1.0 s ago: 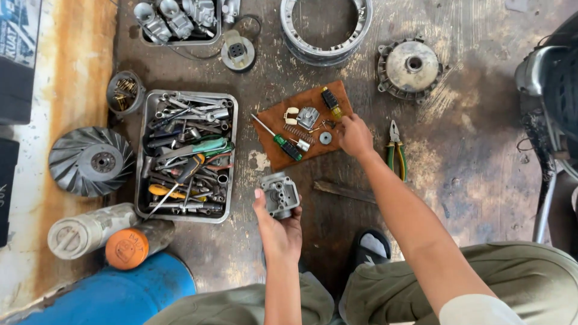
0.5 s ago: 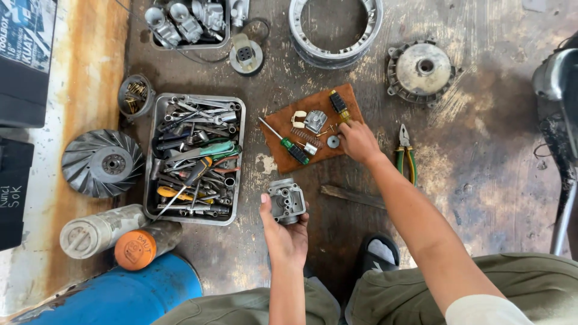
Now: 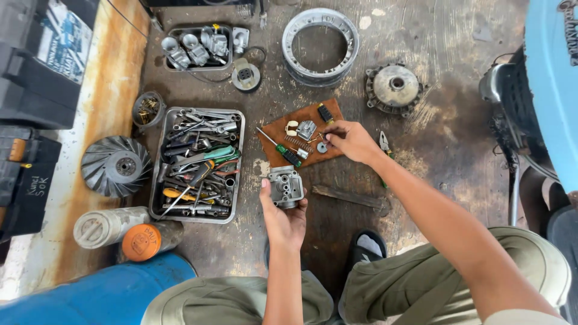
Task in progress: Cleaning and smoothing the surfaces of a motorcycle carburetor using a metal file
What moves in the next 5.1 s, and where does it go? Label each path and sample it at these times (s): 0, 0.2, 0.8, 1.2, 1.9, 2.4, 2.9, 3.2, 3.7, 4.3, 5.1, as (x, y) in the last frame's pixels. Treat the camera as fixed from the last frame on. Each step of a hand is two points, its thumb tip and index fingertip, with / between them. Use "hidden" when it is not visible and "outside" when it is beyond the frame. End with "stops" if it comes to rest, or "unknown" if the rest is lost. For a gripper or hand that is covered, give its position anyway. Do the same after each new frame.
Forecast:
silver carburetor body: (285, 187) (291, 182) (285, 186) (288, 198) (296, 208) (293, 208) (296, 211) (300, 231) (307, 239) (309, 255) (312, 247)
small black-headed carburetor screw: hidden hidden hidden hidden hidden hidden (323, 175) (332, 209) (331, 223) (338, 235) (360, 239)
left hand: (259, 177)/(281, 178) (264, 171)/(285, 172) (257, 174)/(279, 174) (260, 189)/(281, 188) (272, 205)/(288, 196) (270, 206)/(286, 197) (270, 203)/(288, 199) (270, 232)/(293, 219) (280, 240)/(302, 226) (280, 256)/(307, 238) (285, 253)/(309, 223)
right hand: (330, 138)/(325, 133) (336, 144)/(329, 138) (340, 154)/(337, 144) (337, 153)/(334, 147) (329, 149)/(321, 142) (328, 150)/(326, 144) (325, 183)/(322, 174) (341, 221)/(333, 211) (338, 234)/(333, 224) (343, 245)/(339, 236) (362, 241)/(370, 228)

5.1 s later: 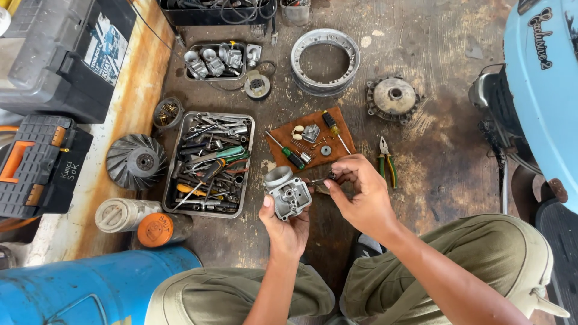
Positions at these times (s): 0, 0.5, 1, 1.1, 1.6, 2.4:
left hand: (263, 196)/(286, 175) (264, 195)/(289, 176) (263, 197)/(292, 180) (264, 197)/(293, 180) (261, 197)/(293, 180) (276, 194)/(297, 177)
right hand: (329, 181)/(334, 165) (330, 180)/(337, 170) (331, 186)/(338, 179) (330, 188)/(336, 180) (337, 183)/(341, 179) (330, 184)/(336, 170)

